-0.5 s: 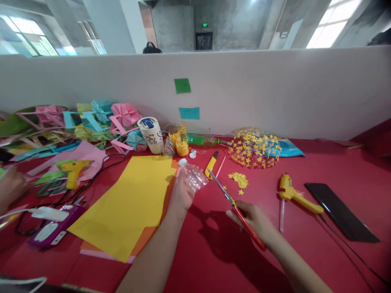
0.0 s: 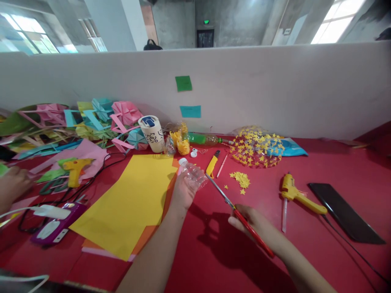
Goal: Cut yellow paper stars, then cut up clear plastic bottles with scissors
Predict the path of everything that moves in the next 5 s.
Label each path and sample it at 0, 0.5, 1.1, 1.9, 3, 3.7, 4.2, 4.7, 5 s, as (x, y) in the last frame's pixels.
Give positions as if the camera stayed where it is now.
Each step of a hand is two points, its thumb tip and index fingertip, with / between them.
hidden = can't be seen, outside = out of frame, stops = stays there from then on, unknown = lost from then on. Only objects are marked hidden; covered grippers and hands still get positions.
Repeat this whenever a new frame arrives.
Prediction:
clear plastic bottle top with white cap: (193, 175) (196, 175) (196, 175) (196, 175) (198, 175) (200, 177) (202, 178) (203, 179) (204, 179)
red-handled scissors: (235, 211) (232, 217) (230, 216) (228, 216) (227, 215) (228, 214) (228, 212) stops
left hand: (188, 170)/(191, 165) (193, 171)/(195, 166) (196, 172)/(197, 169) stops
right hand: (226, 221)/(240, 225) (223, 218)/(232, 234) (220, 216)/(229, 232) (220, 213)/(227, 234) (218, 213)/(228, 233) (218, 212)/(229, 231) (221, 209)/(228, 229) stops

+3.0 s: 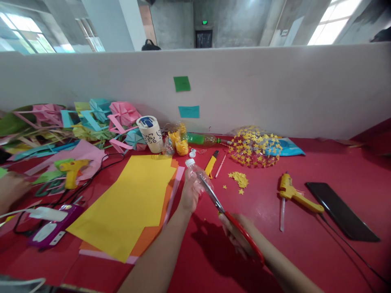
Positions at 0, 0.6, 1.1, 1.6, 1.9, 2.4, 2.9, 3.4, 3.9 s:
red-handled scissors: (226, 215) (227, 214) (226, 212) (227, 210) (227, 210) (227, 210) (237, 211) (228, 217) (227, 217)
right hand: (217, 213)/(227, 233) (217, 212)/(228, 231) (220, 209)/(227, 229) (221, 207)/(225, 228) (221, 208)/(227, 228) (219, 208)/(227, 229) (228, 219)/(242, 228) (220, 220)/(230, 236) (218, 216)/(225, 234)

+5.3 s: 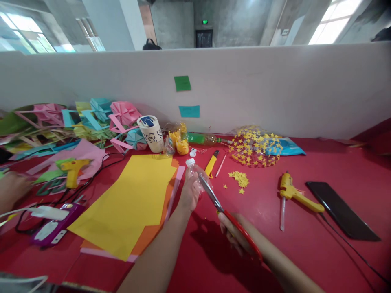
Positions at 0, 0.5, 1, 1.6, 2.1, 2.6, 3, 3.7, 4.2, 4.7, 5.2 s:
red-handled scissors: (225, 214) (225, 214) (225, 212) (226, 212) (226, 212) (226, 212) (227, 210) (234, 215) (230, 217) (228, 216) (226, 217)
left hand: (196, 172)/(195, 166) (194, 170)/(195, 166) (195, 170)/(198, 170) (199, 172)/(200, 171) (199, 172)/(201, 172) unknown
right hand: (217, 211)/(224, 232) (216, 211)/(226, 232) (219, 211)/(224, 231) (219, 209)/(224, 229) (218, 209)/(226, 230) (219, 209)/(225, 229) (219, 208)/(228, 228) (226, 222)/(241, 232) (221, 221)/(231, 235) (217, 218)/(227, 233) (214, 217)/(228, 236)

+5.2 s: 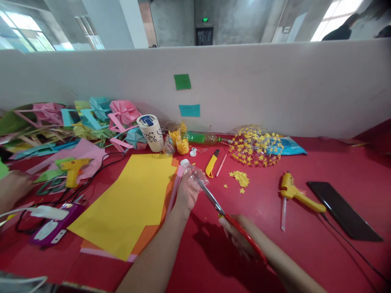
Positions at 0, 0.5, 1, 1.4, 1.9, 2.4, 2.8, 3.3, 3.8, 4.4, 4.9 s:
clear plastic bottle top with white cap: (194, 175) (196, 176) (196, 175) (196, 176) (197, 176) (199, 177) (201, 178) (200, 179) (202, 179) (195, 176) (191, 174)
left hand: (193, 169)/(195, 169) (197, 172)/(197, 169) (198, 173)/(195, 166) (197, 172)/(196, 168) (196, 171)/(197, 168) (196, 170)/(199, 170) (199, 171)/(201, 170) (200, 173)/(202, 171) (202, 174)/(204, 172) (190, 168)/(195, 168) (187, 169)/(190, 166)
right hand: (215, 217)/(229, 236) (218, 213)/(226, 234) (216, 213)/(224, 233) (214, 213)/(226, 233) (218, 211)/(224, 231) (217, 210)/(225, 230) (219, 209)/(227, 230) (220, 208)/(226, 229) (219, 209)/(229, 229) (221, 210)/(226, 231) (223, 225)/(239, 233)

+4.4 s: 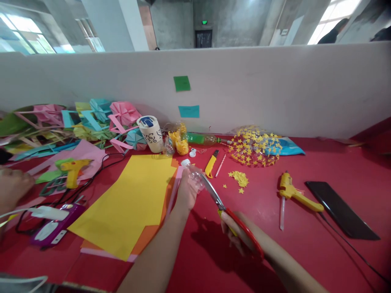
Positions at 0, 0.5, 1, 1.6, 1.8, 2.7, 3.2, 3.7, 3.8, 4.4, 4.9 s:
right hand: (220, 210)/(226, 230) (222, 224)/(238, 233) (221, 217)/(234, 230) (220, 218)/(229, 233) (218, 215)/(227, 233) (214, 216)/(227, 235) (216, 214)/(226, 234) (216, 211)/(223, 232) (217, 212)/(223, 232) (217, 210)/(224, 231) (216, 211)/(227, 231)

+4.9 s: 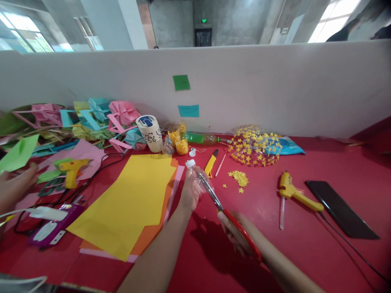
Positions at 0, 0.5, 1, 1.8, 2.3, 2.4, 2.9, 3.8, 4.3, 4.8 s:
red-handled scissors: (225, 212) (225, 211) (225, 210) (228, 209) (228, 212) (232, 209) (232, 214) (229, 212) stops
left hand: (195, 171)/(197, 168) (198, 172)/(200, 169) (200, 173)/(202, 171) (200, 173)/(203, 171) (184, 166)/(190, 164) (183, 166)/(189, 164) (188, 169)/(190, 165) (193, 170)/(194, 165) stops
right hand: (216, 211)/(227, 231) (217, 209)/(227, 229) (219, 208)/(225, 228) (219, 207)/(229, 228) (220, 214)/(227, 229) (224, 211)/(232, 226) (223, 223)/(239, 232) (221, 213)/(230, 231) stops

